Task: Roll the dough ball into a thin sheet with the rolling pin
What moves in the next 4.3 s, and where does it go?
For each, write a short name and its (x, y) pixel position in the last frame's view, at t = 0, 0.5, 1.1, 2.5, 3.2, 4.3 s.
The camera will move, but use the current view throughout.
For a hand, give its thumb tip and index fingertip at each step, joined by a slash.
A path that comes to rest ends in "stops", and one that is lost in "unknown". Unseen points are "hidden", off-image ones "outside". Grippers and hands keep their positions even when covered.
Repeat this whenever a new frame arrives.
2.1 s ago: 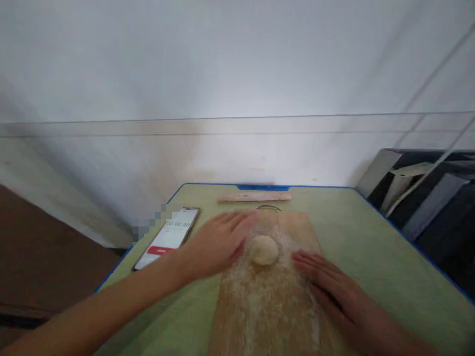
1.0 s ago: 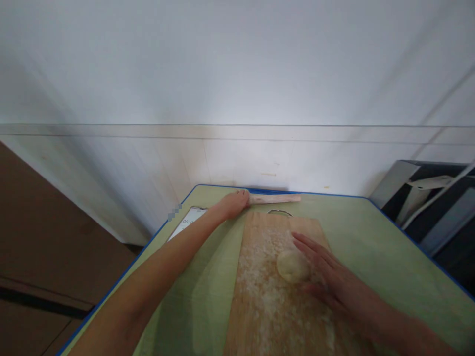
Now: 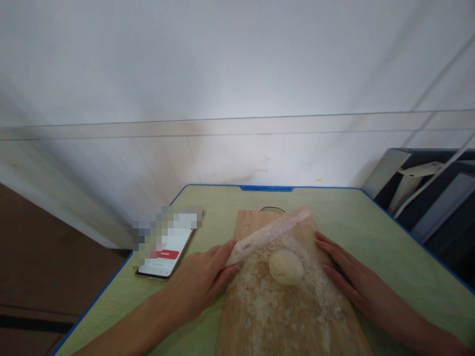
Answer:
wooden rolling pin: (267, 235) (266, 245) (270, 246) (265, 245) (290, 265) (286, 251)
left hand: (235, 266)/(238, 249) (236, 274)/(242, 252) (237, 275)/(243, 247) (239, 271)/(239, 251) (252, 276)/(242, 263) (261, 257)/(246, 259)
right hand: (324, 269)/(313, 245) (325, 270)/(313, 243) (325, 270)/(313, 243) (297, 235)/(292, 232) (344, 267)/(335, 269) (337, 274)/(338, 278)

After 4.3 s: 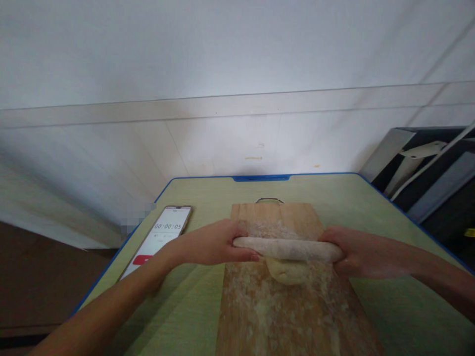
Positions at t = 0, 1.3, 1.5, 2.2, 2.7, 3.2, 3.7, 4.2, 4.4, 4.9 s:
wooden rolling pin: (288, 249) (283, 248) (282, 245) (278, 244) (280, 255) (280, 248) (285, 274) (292, 301) (292, 302) (284, 281)
pale piece of dough: (288, 266) (288, 266) (288, 266) (288, 266) (288, 266) (286, 270) (289, 302) (297, 348) outside outside
left hand: (261, 257)/(244, 259) (259, 259)/(240, 239) (263, 261)/(243, 239) (252, 237)/(242, 240) (253, 253)/(241, 248) (267, 275)/(253, 243) (271, 299)/(262, 269) (273, 319)/(270, 297) (284, 341)/(269, 299) (267, 267)/(243, 273)
right hand: (341, 267)/(343, 272) (334, 250)/(327, 247) (325, 251)/(320, 246) (304, 244)/(313, 248) (312, 263)/(319, 257) (302, 273)/(296, 238) (304, 291)/(297, 267) (312, 323)/(301, 302) (319, 336)/(304, 299) (305, 285)/(321, 285)

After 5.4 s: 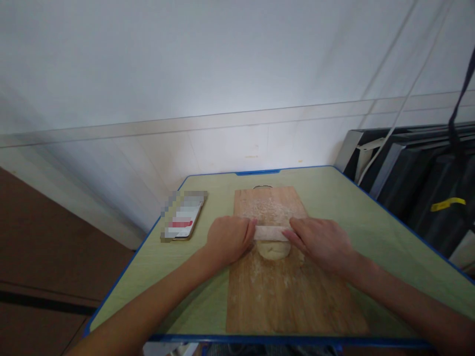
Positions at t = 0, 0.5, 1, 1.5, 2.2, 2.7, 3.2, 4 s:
right hand: (286, 231)/(298, 237) (286, 224)/(296, 232) (290, 228)/(300, 243) (295, 235)/(306, 244) (290, 221)/(303, 241) (287, 219)/(302, 238) (292, 223)/(303, 240) (295, 225)/(304, 238)

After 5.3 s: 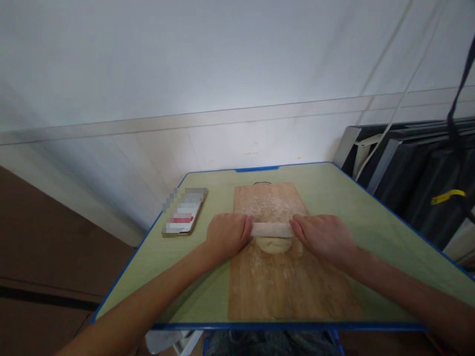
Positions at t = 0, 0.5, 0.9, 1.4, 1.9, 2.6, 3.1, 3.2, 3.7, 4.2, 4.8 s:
wooden rolling pin: (272, 229) (271, 225) (271, 230) (271, 232) (271, 245) (271, 245) (268, 226) (267, 223) (265, 217) (264, 217) (266, 222)
pale piece of dough: (274, 240) (274, 240) (274, 240) (274, 240) (274, 242) (274, 241) (274, 237) (274, 237) (272, 231) (272, 230) (272, 235)
left hand: (251, 219)/(240, 231) (252, 209)/(241, 224) (251, 220)/(239, 234) (252, 218)/(239, 235) (244, 235)/(238, 244) (246, 235)/(238, 247) (244, 211)/(235, 221) (244, 209)/(236, 219) (240, 202)/(236, 211) (240, 202)/(236, 212) (242, 205)/(237, 214)
right hand: (291, 221)/(299, 232) (287, 212)/(299, 229) (289, 220)/(302, 235) (285, 224)/(303, 242) (295, 245)/(307, 248) (291, 243)/(302, 244) (282, 212)/(296, 228) (281, 209)/(294, 224) (279, 200)/(290, 210) (281, 200)/(290, 209) (287, 209)/(296, 220)

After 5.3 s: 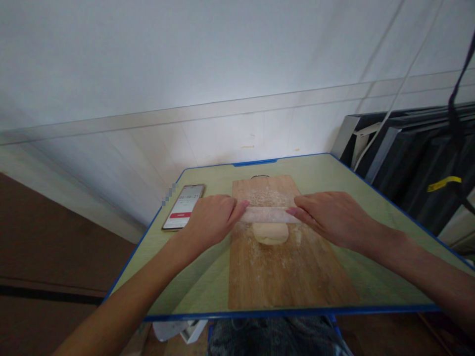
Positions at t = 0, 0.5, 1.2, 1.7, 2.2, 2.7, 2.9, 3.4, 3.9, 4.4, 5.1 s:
wooden rolling pin: (267, 215) (268, 234) (268, 200) (266, 213) (269, 225) (268, 225) (268, 224) (299, 177) (294, 180) (267, 216) (269, 214)
left hand: (246, 204)/(230, 218) (246, 216)/(232, 234) (242, 190)/(229, 206) (243, 202)/(234, 215) (245, 212)/(234, 227) (243, 213)/(234, 229) (242, 213)/(238, 220) (273, 226)/(269, 227) (286, 240)/(284, 211) (240, 205)/(240, 209) (241, 209)/(234, 224)
right hand: (287, 211)/(304, 220) (289, 222)/(310, 235) (284, 195)/(302, 207) (284, 203)/(296, 215) (289, 214)/(303, 230) (285, 214)/(302, 227) (286, 232)/(296, 228) (303, 182)/(303, 203) (300, 185)/(301, 207) (283, 225)/(293, 219) (295, 199)/(291, 199)

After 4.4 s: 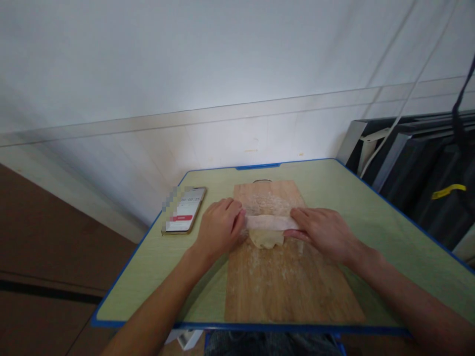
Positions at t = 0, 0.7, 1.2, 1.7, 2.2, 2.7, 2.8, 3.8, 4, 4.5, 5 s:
left hand: (241, 210)/(240, 213) (242, 214)/(234, 228) (245, 219)/(238, 229) (243, 216)/(235, 228) (242, 213)/(234, 228) (243, 214)/(234, 227) (242, 212)/(233, 225) (242, 211)/(233, 223) (242, 212)/(235, 221) (242, 212)/(235, 223) (240, 208)/(232, 222)
right hand: (285, 232)/(295, 226) (297, 205)/(294, 206) (303, 218)/(295, 210) (299, 212)/(293, 207) (284, 205)/(296, 216) (288, 210)/(299, 223) (287, 209)/(297, 221) (288, 209)/(297, 221) (287, 209)/(296, 222) (287, 211)/(295, 224) (289, 207)/(298, 220)

